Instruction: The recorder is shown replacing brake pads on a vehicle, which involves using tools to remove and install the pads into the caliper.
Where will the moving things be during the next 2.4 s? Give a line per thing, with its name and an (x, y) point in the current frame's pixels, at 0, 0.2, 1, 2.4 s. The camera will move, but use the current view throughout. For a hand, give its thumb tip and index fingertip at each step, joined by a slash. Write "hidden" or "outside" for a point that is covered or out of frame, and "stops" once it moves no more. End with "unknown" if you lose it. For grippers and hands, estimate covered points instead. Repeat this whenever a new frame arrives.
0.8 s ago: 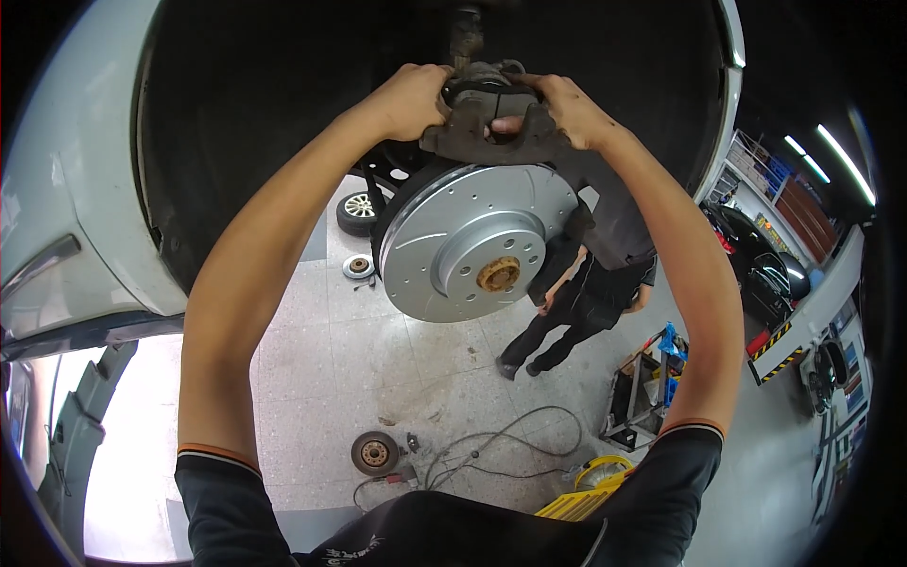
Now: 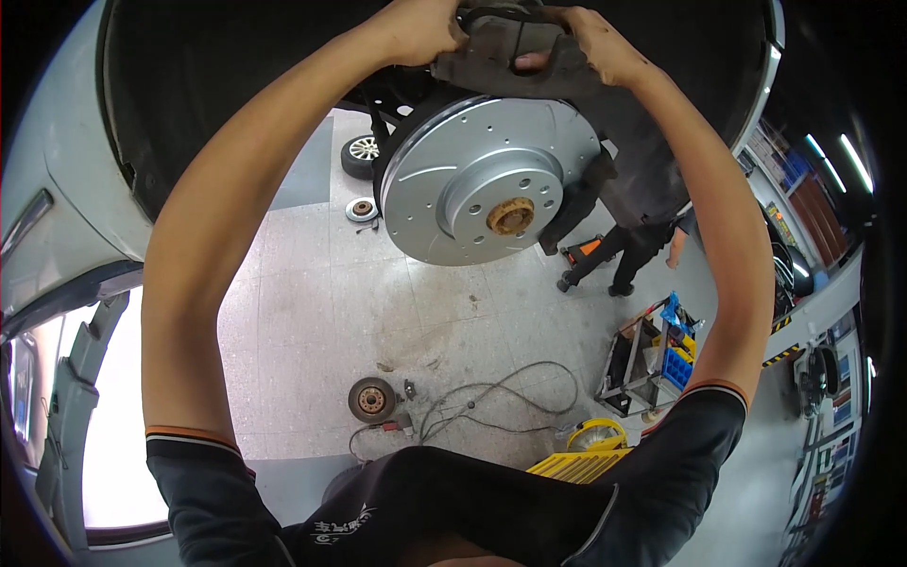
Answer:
dark metal brake caliper: (522, 71) (521, 68) (521, 66) (499, 74)
gray slotted brake pad: (516, 38) (518, 34) (520, 34) (481, 25)
left hand: (450, 37)/(456, 13) (449, 39)/(450, 12) (449, 30)/(445, 5) (429, 38)/(431, 6)

